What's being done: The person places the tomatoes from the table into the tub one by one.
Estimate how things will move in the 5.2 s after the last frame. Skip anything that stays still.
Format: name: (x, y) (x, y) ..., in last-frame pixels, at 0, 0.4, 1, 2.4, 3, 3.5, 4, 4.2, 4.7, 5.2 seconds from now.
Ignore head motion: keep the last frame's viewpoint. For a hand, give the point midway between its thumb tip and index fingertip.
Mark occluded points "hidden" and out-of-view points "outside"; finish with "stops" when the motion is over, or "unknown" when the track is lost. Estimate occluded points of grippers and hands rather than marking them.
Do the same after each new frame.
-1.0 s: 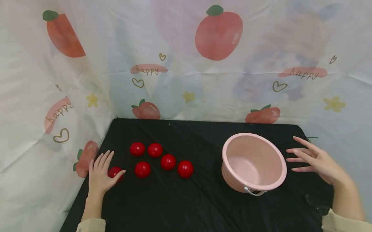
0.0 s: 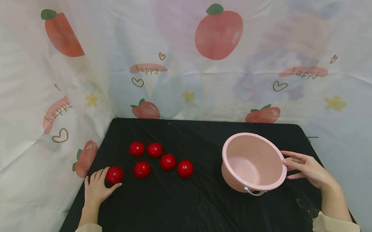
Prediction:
red tomato: (115, 175) (115, 175) (118, 168) (216, 134) (255, 149) (261, 162) (255, 167) (254, 168) (248, 165) (248, 165)
left hand: (122, 174) (123, 174) (126, 167) (221, 134) (259, 150) (266, 163) (259, 167) (257, 168) (258, 167) (270, 163)

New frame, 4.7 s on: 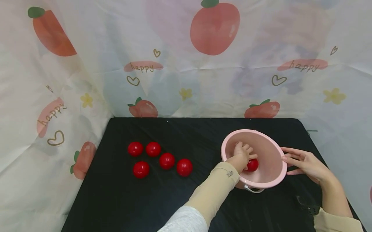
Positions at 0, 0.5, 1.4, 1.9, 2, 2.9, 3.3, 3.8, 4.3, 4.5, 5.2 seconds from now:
red tomato: (141, 169) (141, 169) (141, 169) (141, 169) (141, 169) (141, 169) (141, 168) (147, 159) (178, 140) (194, 135) (248, 149)
left hand: (257, 163) (269, 159) (205, 138) (164, 153) (160, 155) (149, 167) (149, 167) (156, 156) (185, 138) (202, 134) (253, 148)

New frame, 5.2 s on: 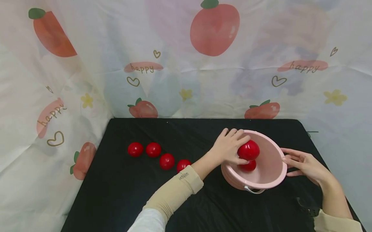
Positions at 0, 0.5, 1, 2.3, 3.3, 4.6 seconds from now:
red tomato: (249, 150) (264, 167) (259, 175) (231, 164) stops
left hand: (254, 149) (267, 165) (264, 173) (250, 143) (148, 142) (143, 146)

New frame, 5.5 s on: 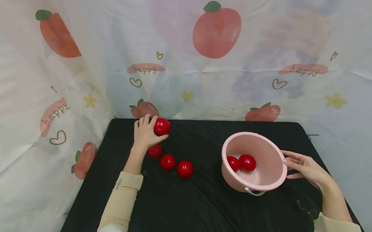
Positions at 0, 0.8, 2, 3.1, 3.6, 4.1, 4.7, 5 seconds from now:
red tomato: (162, 127) (216, 135) (255, 165) (251, 174) stops
left hand: (169, 126) (222, 135) (261, 165) (255, 173) (259, 174) (263, 146) (205, 128) (182, 133)

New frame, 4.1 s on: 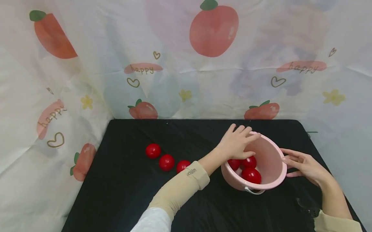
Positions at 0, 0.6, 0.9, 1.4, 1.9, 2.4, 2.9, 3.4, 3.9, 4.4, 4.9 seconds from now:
red tomato: (153, 151) (153, 151) (153, 151) (153, 151) (154, 151) (154, 150) (164, 139) (199, 134) (238, 142) (259, 156) (260, 164)
left hand: (262, 144) (204, 128) (181, 133) (163, 145) (161, 150) (161, 149) (171, 138) (205, 132) (243, 141) (263, 156) (264, 164)

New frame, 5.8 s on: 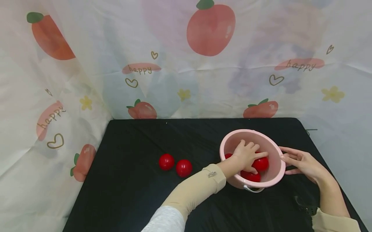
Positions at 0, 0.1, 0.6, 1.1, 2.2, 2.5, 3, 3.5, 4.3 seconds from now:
red tomato: (166, 162) (166, 162) (166, 162) (166, 162) (166, 162) (166, 162) (171, 153) (201, 139) (246, 157)
left hand: (267, 163) (267, 162) (252, 154) (207, 148) (174, 161) (174, 161) (179, 152) (208, 138) (252, 156)

